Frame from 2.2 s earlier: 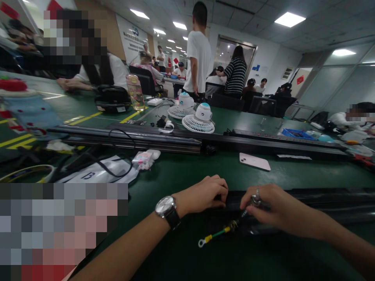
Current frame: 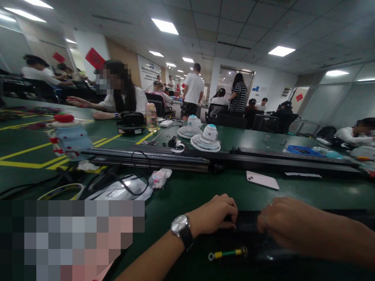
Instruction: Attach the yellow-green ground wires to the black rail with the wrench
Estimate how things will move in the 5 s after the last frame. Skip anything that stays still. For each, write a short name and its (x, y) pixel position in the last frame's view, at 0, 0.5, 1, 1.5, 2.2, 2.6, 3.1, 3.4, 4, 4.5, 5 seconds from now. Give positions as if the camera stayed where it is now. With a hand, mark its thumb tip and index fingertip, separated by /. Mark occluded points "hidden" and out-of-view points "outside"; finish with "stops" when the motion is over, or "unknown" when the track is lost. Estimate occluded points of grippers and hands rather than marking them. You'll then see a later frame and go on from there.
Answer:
silver wrench: hidden (265, 226) (277, 228) (269, 234) (273, 239) (271, 239) (271, 239) stops
left hand: (235, 230)/(233, 227) (238, 233)/(234, 225) (241, 230)/(238, 227) stops
right hand: (278, 229)/(269, 239) (267, 236)/(265, 238) (275, 233)/(273, 239) (269, 234)/(266, 237) (265, 244)/(267, 245) (264, 245)/(266, 246) (262, 241)/(265, 245) (264, 240)/(267, 244) (262, 243)/(264, 246) (263, 246)/(263, 249) (264, 243)/(266, 247)

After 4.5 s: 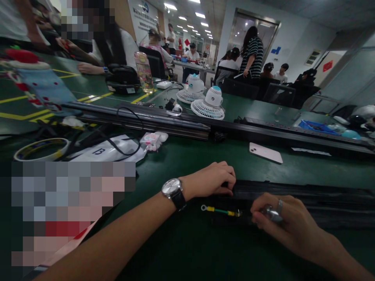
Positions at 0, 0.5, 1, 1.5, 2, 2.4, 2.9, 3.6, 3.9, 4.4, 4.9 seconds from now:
silver wrench: (262, 212) (262, 212) (264, 207) (265, 207) (264, 208) (263, 208) (263, 206) (254, 207) (250, 206) stops
right hand: (255, 216)/(254, 219) (256, 213)/(258, 217) (265, 205)/(259, 209) (266, 208)/(261, 212) (260, 209)/(257, 214) (258, 209)/(255, 213) (261, 206)/(256, 211) (261, 209)/(253, 215) (261, 207)/(253, 213) (261, 212)/(251, 217) (259, 210)/(248, 217)

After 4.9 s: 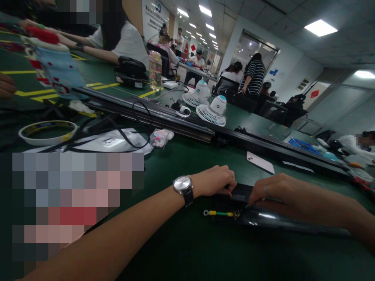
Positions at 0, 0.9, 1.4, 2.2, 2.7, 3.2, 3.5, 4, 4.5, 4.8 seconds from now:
silver wrench: (251, 204) hidden hidden hidden (270, 219) (264, 212) (260, 208) (261, 201) (266, 210) (269, 209)
left hand: (230, 196)/(228, 194) (230, 201)/(228, 200) (230, 211)/(224, 209) (233, 197)/(227, 193) (232, 203)/(230, 200) (233, 202)/(230, 197) (234, 195)/(231, 193) (233, 195)/(233, 193) (230, 182)/(235, 185) (238, 186)/(242, 184)
right hand: (260, 207)/(251, 212) (261, 212)/(252, 218) (172, 189)/(175, 192) (274, 202)/(267, 211) (263, 220)/(260, 225) unknown

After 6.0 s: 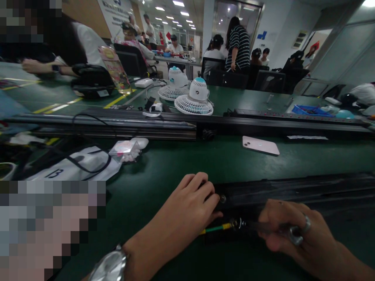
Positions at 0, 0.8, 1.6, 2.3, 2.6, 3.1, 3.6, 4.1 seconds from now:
silver wrench: (267, 227) (265, 229) (263, 215) (254, 208) (253, 206) (249, 206) (247, 202) (242, 204)
yellow-green ground wire: (216, 229) (216, 229) (223, 228) stops
left hand: (220, 211)/(217, 202) (226, 212)/(229, 204) (223, 214)/(235, 209) (224, 218)/(237, 216) (223, 218)/(238, 218) (228, 220)/(238, 221) (229, 219)/(233, 220) (229, 219)/(230, 220)
right hand: (266, 243)/(272, 232) (262, 235)/(266, 234) (260, 208)/(259, 212) (260, 200)/(254, 196) (261, 197)/(250, 187) (257, 192)/(247, 188) (252, 190)/(243, 188) (245, 189)/(243, 193)

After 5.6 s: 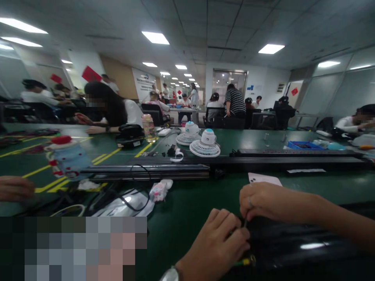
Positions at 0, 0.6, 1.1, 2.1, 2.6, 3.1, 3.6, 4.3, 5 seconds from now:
silver wrench: (246, 223) (252, 225) (271, 231) (279, 240) (279, 245) (278, 244) (276, 240) (269, 232) (258, 234)
yellow-green ground wire: (241, 263) hidden hidden (249, 250) (249, 251) (249, 251) (249, 251) (248, 252) (247, 257)
left hand: (245, 239)/(247, 236) (252, 258)/(236, 250) (258, 251)/(251, 247) (248, 236)/(255, 233) (247, 235)/(255, 235) (248, 237)/(256, 236) (248, 237)/(255, 235) (247, 237)/(255, 236) (252, 241)/(254, 242)
right hand: (247, 216)/(248, 220) (255, 228)/(246, 214) (264, 227)/(263, 239) (273, 242)/(277, 244) (272, 250)/(275, 250) (275, 245)/(274, 244) (277, 238)/(275, 241) (271, 232)/(269, 233) (267, 235)/(269, 245)

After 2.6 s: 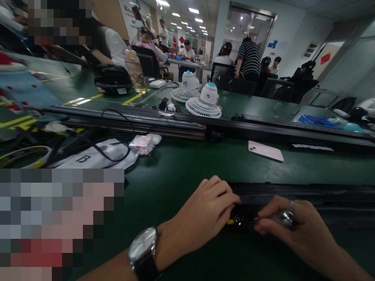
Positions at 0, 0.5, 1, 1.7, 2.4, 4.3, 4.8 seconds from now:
silver wrench: (267, 219) (265, 218) (264, 214) (259, 206) (246, 207) hidden hidden
left hand: (232, 205)/(241, 205) (232, 207)/(241, 206) (232, 207)/(241, 206) (231, 206)/(240, 206) (236, 212)/(238, 213) (240, 235)/(234, 219) unknown
right hand: (257, 223)/(259, 223) (261, 218)/(261, 217) (265, 212)/(261, 214) (261, 207)/(258, 207) (257, 210)/(257, 220) unknown

